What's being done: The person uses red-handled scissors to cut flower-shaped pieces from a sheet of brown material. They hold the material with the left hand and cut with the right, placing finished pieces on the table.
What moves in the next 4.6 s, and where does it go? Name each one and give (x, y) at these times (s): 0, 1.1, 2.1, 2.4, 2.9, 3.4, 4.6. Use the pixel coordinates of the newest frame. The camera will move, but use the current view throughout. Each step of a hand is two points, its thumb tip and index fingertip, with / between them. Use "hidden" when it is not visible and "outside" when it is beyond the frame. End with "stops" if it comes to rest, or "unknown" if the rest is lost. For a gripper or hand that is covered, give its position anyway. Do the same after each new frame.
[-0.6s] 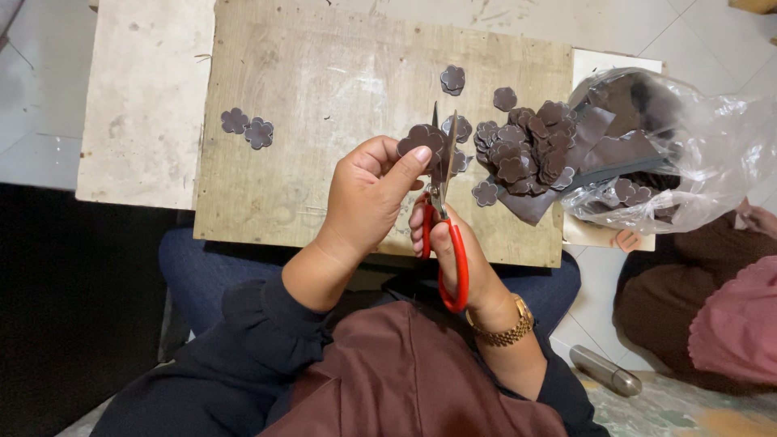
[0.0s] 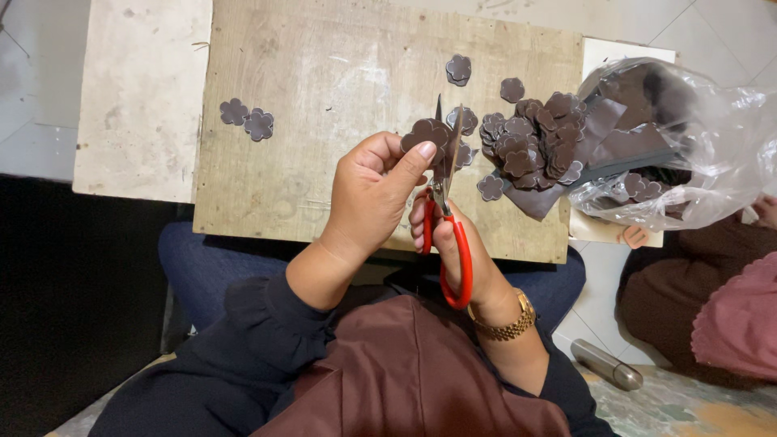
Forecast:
red-handled scissors: (442, 204) (435, 205) (436, 209) (435, 211) (432, 212) (429, 214) (419, 214)
brown leather flower piece: (427, 141) (420, 145) (419, 149) (413, 151) (410, 155) (412, 163) (403, 167)
left hand: (424, 148)/(422, 162) (420, 157)/(420, 168) (418, 159)/(418, 168) (413, 159)/(414, 169) (409, 162)/(406, 174) (410, 173)/(410, 180) (403, 176)/(404, 182)
right hand: (446, 227)/(411, 212) (441, 226)/(406, 212) (443, 232)/(416, 229) (443, 234)/(418, 235) (438, 233)/(415, 234) (441, 239)/(406, 229) (432, 241)/(399, 231)

